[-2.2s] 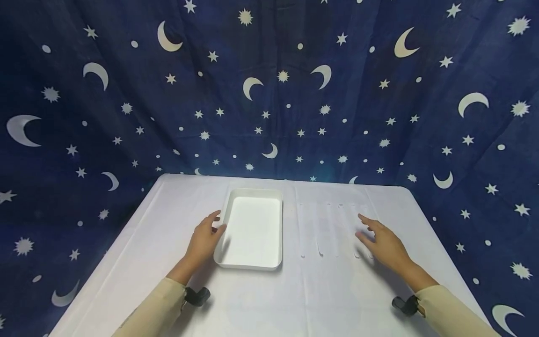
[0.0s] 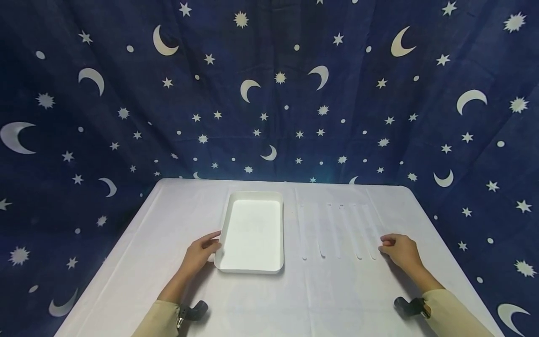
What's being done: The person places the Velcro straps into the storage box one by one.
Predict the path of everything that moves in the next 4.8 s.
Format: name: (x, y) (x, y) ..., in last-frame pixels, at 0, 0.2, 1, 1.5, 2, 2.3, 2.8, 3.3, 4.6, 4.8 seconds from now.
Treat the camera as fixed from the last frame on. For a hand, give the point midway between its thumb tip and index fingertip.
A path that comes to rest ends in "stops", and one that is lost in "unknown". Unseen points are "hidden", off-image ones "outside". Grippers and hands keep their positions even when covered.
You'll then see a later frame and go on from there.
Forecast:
white Velcro strap: (376, 232) (376, 232) (376, 232) (377, 231) (376, 231) (377, 232) (376, 232) (375, 232) (378, 218) (376, 216)
right hand: (386, 247) (386, 247) (386, 246) (386, 245) (386, 243) (387, 243) (385, 244) (385, 243) (384, 236) (383, 233)

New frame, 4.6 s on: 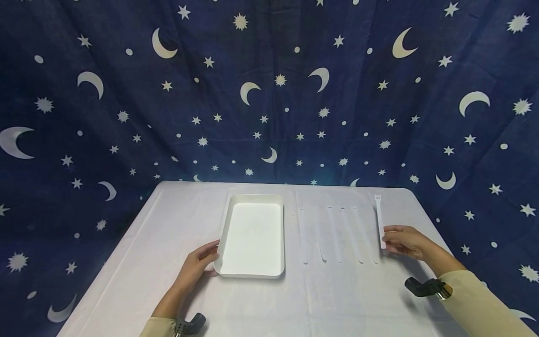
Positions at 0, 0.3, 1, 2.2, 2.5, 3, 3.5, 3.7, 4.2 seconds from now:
white Velcro strap: (380, 221) (378, 219) (367, 216) (341, 218) (336, 217) (327, 216) (315, 216) (311, 215) (299, 218)
right hand: (386, 239) (385, 236) (373, 231) (346, 232) (340, 233) (332, 231) (320, 230) (315, 231) (304, 232)

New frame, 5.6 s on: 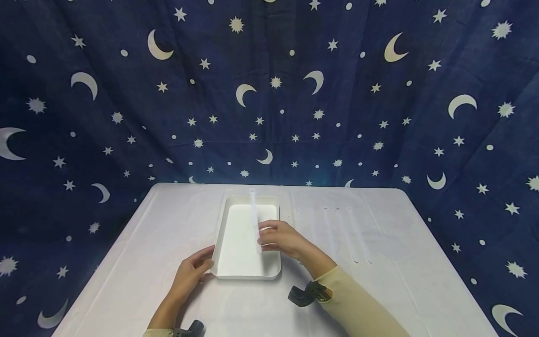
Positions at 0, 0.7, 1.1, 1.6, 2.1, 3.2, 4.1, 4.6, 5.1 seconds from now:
white Velcro strap: (255, 221) (247, 226) (241, 230) (237, 232) (235, 236) (231, 240) stops
right hand: (259, 237) (250, 242) (244, 244) (239, 247) (236, 252) (231, 251) (231, 254) (233, 249) (264, 224)

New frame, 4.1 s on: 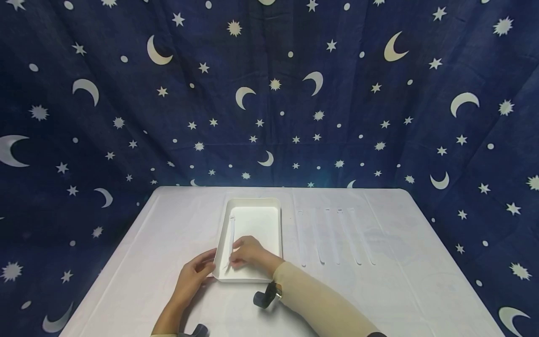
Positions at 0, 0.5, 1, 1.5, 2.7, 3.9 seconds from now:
right hand: (232, 256) (234, 251) (265, 226) (334, 218) (376, 248) (375, 251)

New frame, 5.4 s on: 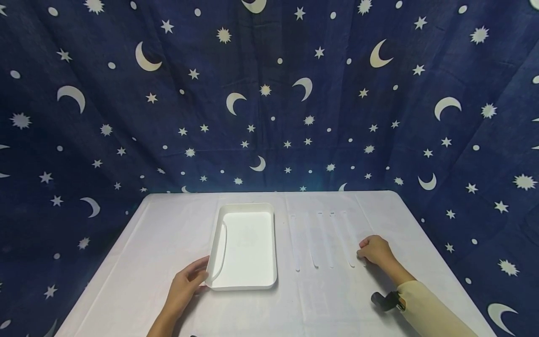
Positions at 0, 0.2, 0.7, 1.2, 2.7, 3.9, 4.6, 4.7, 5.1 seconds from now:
white Velcro strap: (355, 239) (354, 239) (354, 238) (353, 237) (354, 227) (339, 215) (322, 222) (320, 222) (311, 224)
right hand: (365, 254) (365, 254) (365, 253) (364, 252) (362, 239) (345, 227) (327, 233) (325, 234) (316, 237)

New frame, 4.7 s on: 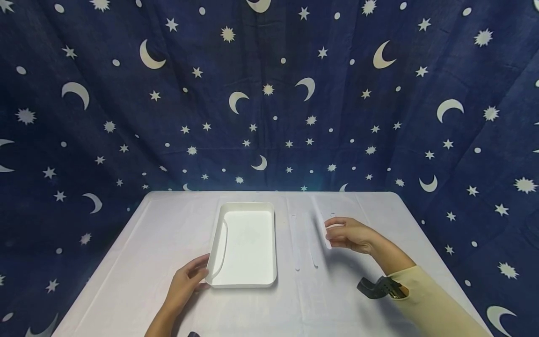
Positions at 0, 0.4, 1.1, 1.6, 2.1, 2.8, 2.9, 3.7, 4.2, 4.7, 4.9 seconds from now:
white Velcro strap: (321, 222) (312, 223) (293, 226) (282, 229) (272, 233) (255, 239) (252, 240) (241, 245) (236, 250) (229, 250) (229, 250)
right hand: (326, 233) (317, 236) (299, 240) (287, 242) (275, 246) (259, 251) (257, 252) (244, 258) (238, 262) (232, 265) (232, 266)

